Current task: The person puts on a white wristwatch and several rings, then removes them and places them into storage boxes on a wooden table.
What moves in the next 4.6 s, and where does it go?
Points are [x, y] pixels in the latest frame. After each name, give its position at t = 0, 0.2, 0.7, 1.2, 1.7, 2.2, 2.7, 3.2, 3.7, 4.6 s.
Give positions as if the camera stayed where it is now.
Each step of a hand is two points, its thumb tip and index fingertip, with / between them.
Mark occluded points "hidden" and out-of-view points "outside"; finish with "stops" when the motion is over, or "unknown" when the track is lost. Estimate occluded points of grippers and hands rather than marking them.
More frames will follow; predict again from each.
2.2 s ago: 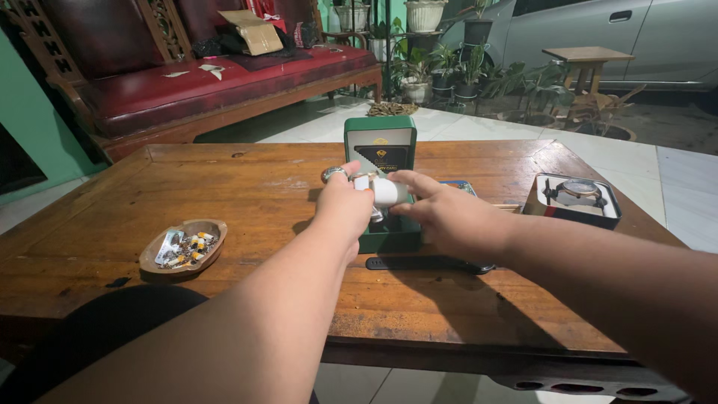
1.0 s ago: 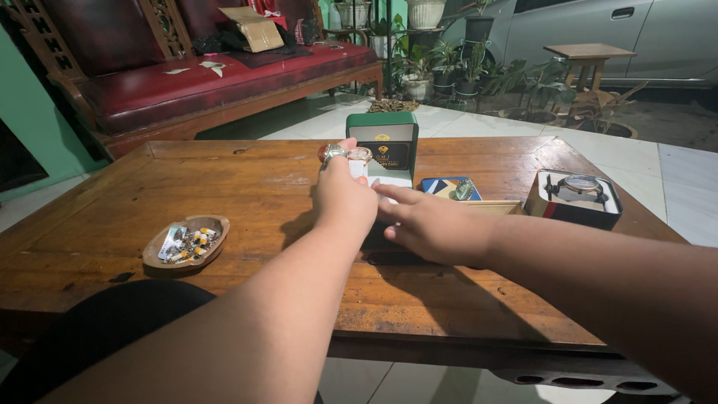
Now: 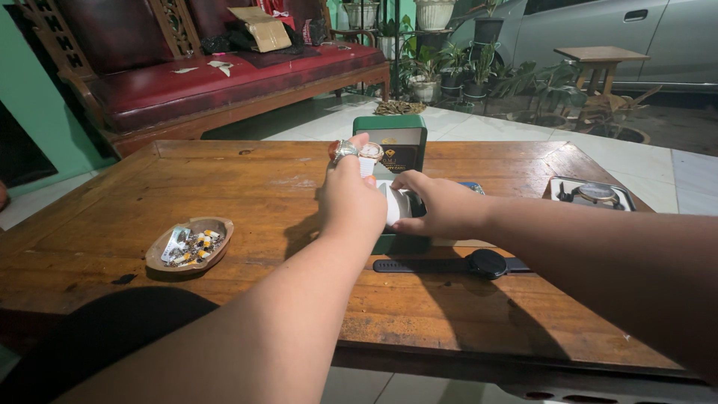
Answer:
white wristwatch with rose-gold case: [370, 155] [370, 155] [371, 150] [449, 179] [522, 185] [488, 207] [539, 217] [541, 171] [599, 194] [648, 198]
silver ring with large orange-red stone: [342, 150] [343, 150] [342, 146] [399, 156] [467, 168] [460, 167] [509, 171] [492, 158] [536, 172] [572, 180]
left hand: [357, 183]/[364, 139] [356, 181]/[364, 136] [363, 177]/[363, 130] [437, 173]/[421, 155] [513, 182]/[504, 193] [488, 167]/[491, 177] [532, 212]/[535, 203] [524, 213]/[523, 195] [561, 233]/[574, 214] [641, 258]/[616, 222]
right hand: [398, 230]/[398, 188] [398, 229]/[391, 187] [389, 226]/[388, 186] [462, 215]/[470, 207] [533, 200]/[524, 196] [542, 199]/[524, 212] [534, 215]/[520, 233] [547, 207]/[548, 205] [510, 233]/[490, 218] [488, 182]/[465, 160]

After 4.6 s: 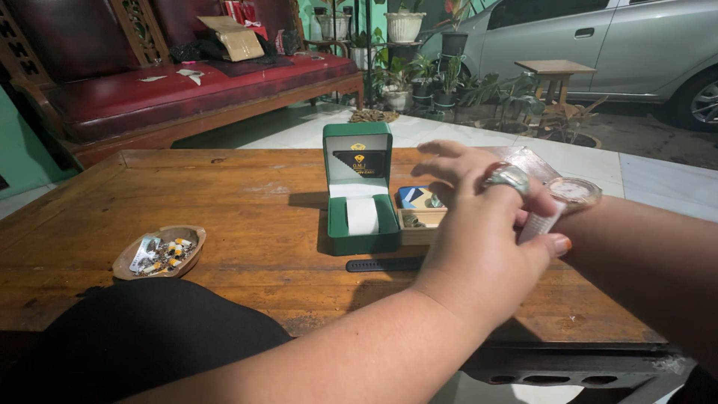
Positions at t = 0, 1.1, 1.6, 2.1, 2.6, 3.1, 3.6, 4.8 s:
white wristwatch with rose-gold case: [569, 193] [558, 174] [550, 190] [539, 179] [543, 162] [545, 163] [534, 150] [518, 223]
silver ring with large orange-red stone: [507, 178] hidden hidden hidden [459, 198] [458, 185] [452, 191] hidden
left hand: [565, 247]/[545, 215] [532, 195]/[549, 215] [526, 214]/[531, 236] [510, 209]/[519, 216] [519, 204]/[518, 198] [533, 206]/[519, 198] [528, 195]/[520, 191] [504, 225]/[501, 236]
right hand: [441, 183]/[421, 163] [414, 128]/[403, 121] [431, 152]/[424, 145] [440, 138]/[432, 132] [463, 146]/[455, 132] [465, 137]/[461, 124] [475, 119]/[467, 113] [457, 171]/[448, 166]

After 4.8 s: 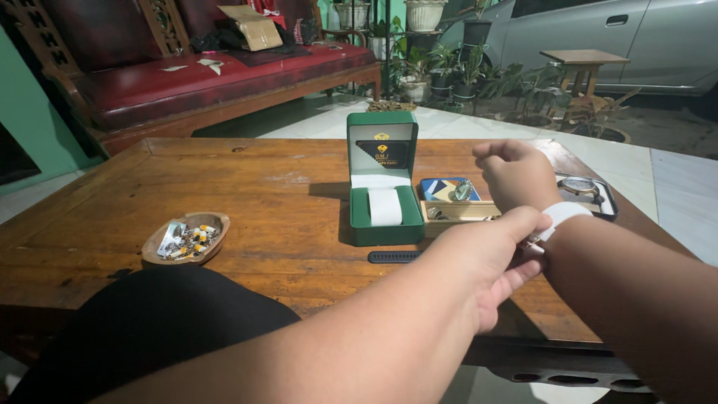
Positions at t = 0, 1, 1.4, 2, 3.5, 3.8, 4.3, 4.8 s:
white wristwatch with rose-gold case: [561, 214] [565, 248] [567, 242] [574, 238] [594, 221] [586, 237] [601, 215] [588, 213]
silver ring with large orange-red stone: hidden [505, 222] [510, 217] [517, 214] [529, 198] [536, 193] [528, 216] hidden
left hand: [545, 216]/[541, 228] [555, 245]/[557, 245] [550, 246]/[568, 235] [560, 240]/[573, 228] [546, 234]/[549, 227] [552, 231]/[556, 215] [576, 245]/[576, 250] [553, 259]/[553, 262]
right hand: [489, 160]/[479, 155] [493, 167]/[470, 175] [497, 173]/[471, 180] [521, 180]/[484, 180] [499, 154]/[473, 155] [511, 176]/[485, 177] [520, 155]/[511, 160] [517, 146]/[513, 142]

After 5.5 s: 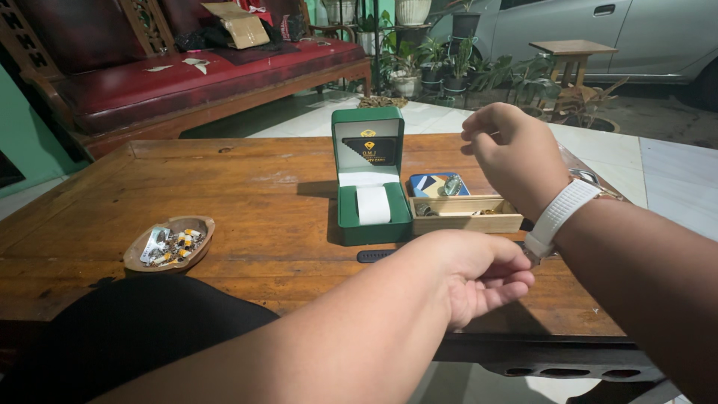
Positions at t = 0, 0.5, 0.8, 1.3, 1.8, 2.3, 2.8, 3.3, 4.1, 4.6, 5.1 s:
white wristwatch with rose-gold case: [564, 206] [571, 197] [579, 191] [583, 184] [586, 178] [588, 171] [580, 172] [574, 167] [567, 182] [555, 198] [566, 220]
silver ring with large orange-red stone: hidden hidden hidden [504, 180] [502, 184] [498, 171] [486, 181] [484, 177] [486, 168] [448, 169] [531, 156]
left hand: [523, 257]/[522, 264] [531, 248]/[532, 251] [525, 232]/[524, 236] [541, 219]/[568, 205] [535, 217]/[556, 210] [551, 202]/[567, 179] [545, 188]/[545, 197] [544, 195]/[539, 199] [545, 207]/[530, 212] [510, 207]/[477, 201] [615, 260]/[566, 194]
right hand: [478, 136]/[470, 124] [500, 120]/[488, 116] [507, 130]/[498, 125] [493, 135]/[492, 126] [508, 131]/[500, 125] [507, 119]/[496, 117] [493, 113]/[484, 108] [482, 104]/[475, 100] [473, 121]/[463, 122] [466, 157]/[464, 146] [471, 192]/[461, 173]

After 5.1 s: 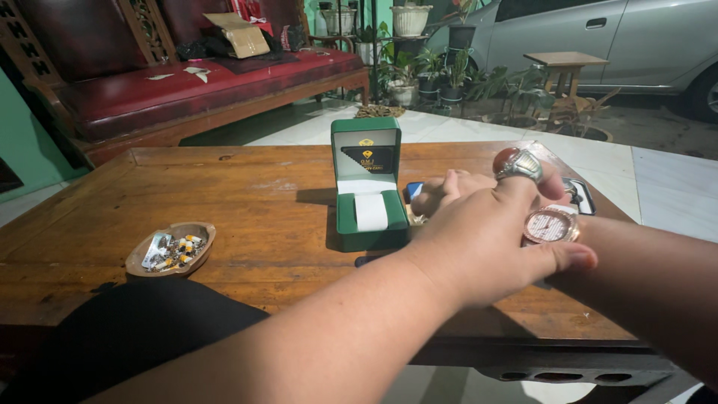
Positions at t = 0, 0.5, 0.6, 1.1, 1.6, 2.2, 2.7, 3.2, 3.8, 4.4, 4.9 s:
white wristwatch with rose-gold case: [550, 226] [585, 208] [586, 230] [611, 240] [606, 240] [615, 236] [607, 255] [598, 265] [582, 275] [628, 209] [581, 198]
silver ring with large orange-red stone: [516, 165] [443, 138] [440, 197] [442, 228] [453, 236] [463, 209] [404, 181] [426, 189] [459, 227] [538, 154] [507, 161]
left hand: [595, 263]/[550, 201] [481, 189]/[467, 104] [465, 239]/[459, 159] [453, 278]/[456, 230] [440, 297]/[454, 249] [440, 217]/[428, 207] [400, 181]/[407, 174] [419, 185]/[427, 181] [454, 227]/[457, 224] [421, 266]/[406, 192] [422, 270]/[406, 204]
right hand: [463, 199]/[454, 181] [450, 207]/[427, 172] [453, 220]/[435, 167] [462, 246]/[450, 186] [453, 268]/[439, 234] [456, 230]/[443, 208] [454, 259]/[429, 215] [456, 287]/[429, 271] [452, 318]/[432, 307] [499, 202]/[472, 177] [474, 216]/[469, 210]

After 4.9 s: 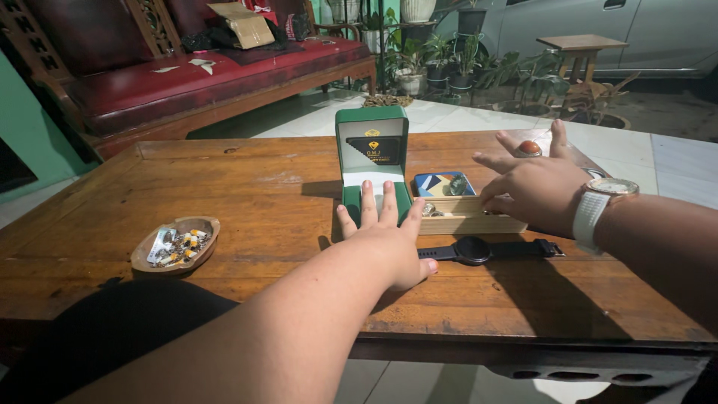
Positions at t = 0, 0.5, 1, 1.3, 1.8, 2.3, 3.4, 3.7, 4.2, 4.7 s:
white wristwatch with rose-gold case: [610, 189] [609, 184] [635, 185] [660, 190] [662, 195] [673, 195] [671, 194] [664, 196] [657, 202] [624, 244]
silver ring with large orange-red stone: [528, 149] hidden hidden hidden hidden hidden hidden hidden hidden [529, 194]
small ornate ring with dark stone: hidden [461, 189] [467, 162] [480, 162] [470, 182] [493, 156] [465, 206] [470, 216] [452, 211] [377, 212]
left hand: [437, 266]/[420, 196] [438, 264]/[423, 191] [468, 261]/[481, 196] [470, 247]/[485, 176] [468, 251]/[483, 192] [476, 208]/[494, 167] [509, 328]/[502, 318] [512, 335]/[502, 326] [495, 306]/[480, 302] [463, 264]/[461, 203]
right hand: [491, 208]/[486, 202] [475, 185]/[470, 189] [482, 168]/[473, 171] [497, 171]/[479, 151] [491, 194]/[464, 184] [512, 162]/[494, 158] [494, 184]/[464, 197] [484, 205]/[465, 217] [467, 192]/[455, 212] [483, 253]/[462, 197]

